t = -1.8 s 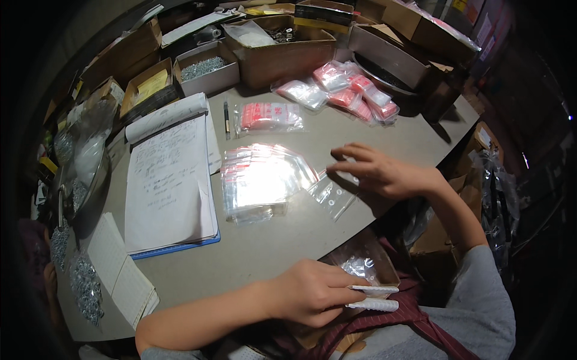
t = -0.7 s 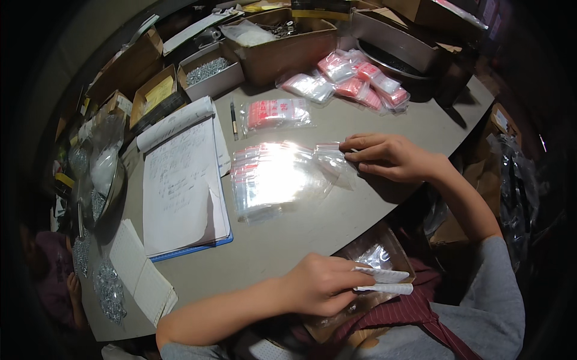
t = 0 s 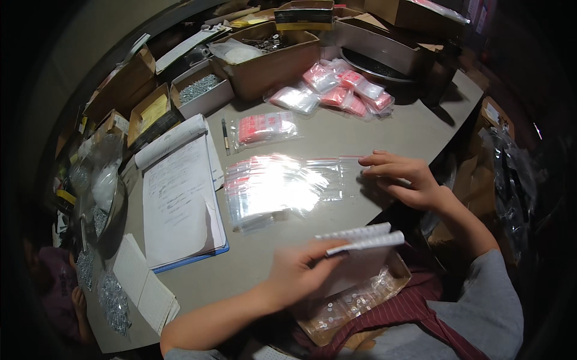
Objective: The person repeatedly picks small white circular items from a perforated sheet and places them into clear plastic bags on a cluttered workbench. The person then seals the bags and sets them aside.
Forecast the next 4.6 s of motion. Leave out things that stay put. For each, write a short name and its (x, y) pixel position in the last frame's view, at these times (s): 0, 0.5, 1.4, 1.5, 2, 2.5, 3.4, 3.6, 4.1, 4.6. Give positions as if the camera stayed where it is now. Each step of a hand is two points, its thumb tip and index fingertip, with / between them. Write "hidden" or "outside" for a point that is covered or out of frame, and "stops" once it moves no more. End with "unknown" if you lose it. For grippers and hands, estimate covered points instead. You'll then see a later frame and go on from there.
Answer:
folded white sticker sheet: (359, 255) (341, 269) (339, 265) (342, 264) (349, 254) (347, 258) (357, 247) (356, 247) (340, 258) (341, 257)
small clear zip bag: (325, 179) (325, 179) (325, 179) (325, 179) (319, 178) (335, 167) (365, 164) stops
small clear zip bag: hidden hidden hidden hidden hidden (311, 189) (298, 189) (308, 188) (342, 186) (342, 186)
left hand: (339, 259)/(345, 242) (330, 245)/(328, 241) (327, 241)/(325, 236) (333, 247)/(329, 236) (339, 251)/(336, 245) (338, 245)/(333, 242) (344, 258)/(347, 248) (344, 258)/(347, 247) (336, 242)/(330, 243) (334, 238)/(324, 244)
right hand: (388, 188)/(370, 174) (370, 241)/(357, 216) (372, 199)/(370, 188) (365, 180)/(366, 173) (338, 182)/(336, 168) (348, 166)/(350, 152) (315, 198)/(319, 190) (322, 190)/(330, 178) (370, 233)/(356, 216) (346, 208)/(340, 198)

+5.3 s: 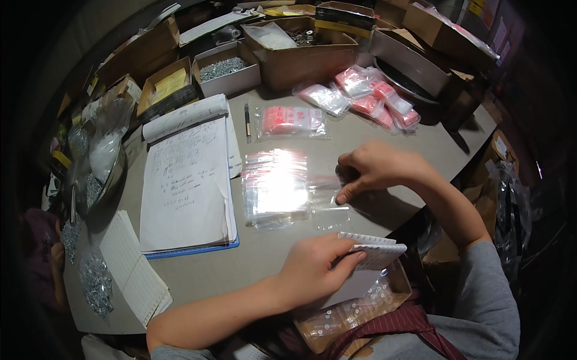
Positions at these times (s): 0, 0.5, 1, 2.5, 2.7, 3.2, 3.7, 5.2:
folded white sticker sheet: (368, 259) (376, 261) (359, 266) (357, 264) (358, 264) (360, 271) (353, 265) (371, 258)
small clear zip bag: (344, 202) (343, 209) (377, 197) stops
left hand: (361, 257)/(354, 253) (355, 273)/(370, 261) (350, 251)/(349, 249) (353, 262)/(363, 248) (354, 262)/(363, 247) (352, 262)/(357, 250) (342, 260)/(345, 248) (356, 261)/(364, 247)
right hand: (340, 204)/(356, 174) (368, 206)/(356, 198) (383, 243)/(381, 228) (381, 247)/(379, 234) (386, 250)/(383, 236) (388, 247)/(386, 233) (399, 243)/(392, 229) (397, 251)/(384, 235)

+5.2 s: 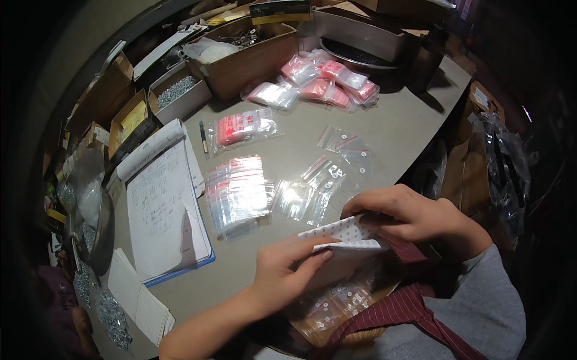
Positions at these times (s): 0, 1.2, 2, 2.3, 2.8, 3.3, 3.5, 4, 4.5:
small clear zip bag: (334, 139) (335, 140) (356, 118) stops
small clear zip bag: (357, 155) (357, 155) (357, 155) (353, 154) (369, 147) (363, 143) stops
left hand: (328, 254)/(333, 238) (328, 260)/(331, 247) (331, 261)/(334, 246) (331, 261)/(334, 246) (329, 259)/(334, 246) (332, 260)/(334, 245) (330, 261)/(333, 246) (328, 260)/(333, 247) (327, 271)/(338, 255)
right hand: (373, 235)/(355, 221) (350, 171)/(353, 161) (367, 147)/(352, 135) (360, 160)/(347, 150) (377, 143)/(369, 132) (360, 149)/(368, 138) (354, 235)/(343, 220) (369, 122)/(368, 115) (367, 121)/(361, 105)

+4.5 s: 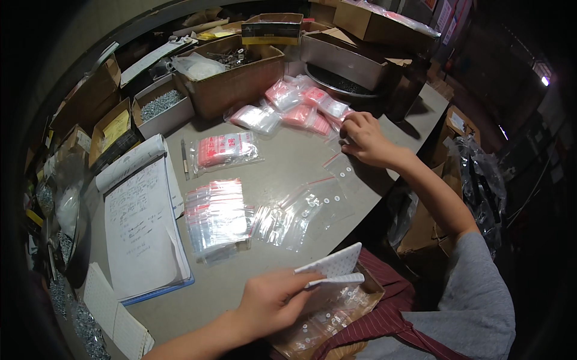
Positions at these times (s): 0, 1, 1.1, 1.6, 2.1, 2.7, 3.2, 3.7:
folded white sticker sheet: (332, 274) (363, 330) (365, 331) (354, 302) (346, 290) (324, 277) (325, 279) (334, 273)
small clear zip bag: (327, 197) (315, 286) (318, 295) hidden hidden hidden hidden hidden
small clear zip bag: (300, 213) (309, 292) (311, 299) hidden hidden hidden hidden hidden
small clear zip bag: (272, 226) (302, 298) (302, 303) hidden hidden hidden hidden hidden
small clear zip bag: hidden (239, 216) (239, 216) (227, 218) (271, 225) (281, 218) stops
left hand: (308, 293)/(319, 278) (332, 347)/(350, 335) (333, 349)/(351, 337) (322, 324)/(340, 311) (319, 310)/(334, 296) (314, 287)/(319, 275) (316, 287)/(314, 281) (318, 289)/(328, 277)
right hand: (347, 147)/(342, 132) (337, 309)/(319, 296) (341, 312)/(323, 304) (235, 223)/(224, 210) (287, 243)/(263, 213) (335, 268)/(321, 257) (323, 251)/(319, 244) (286, 202)/(288, 190)

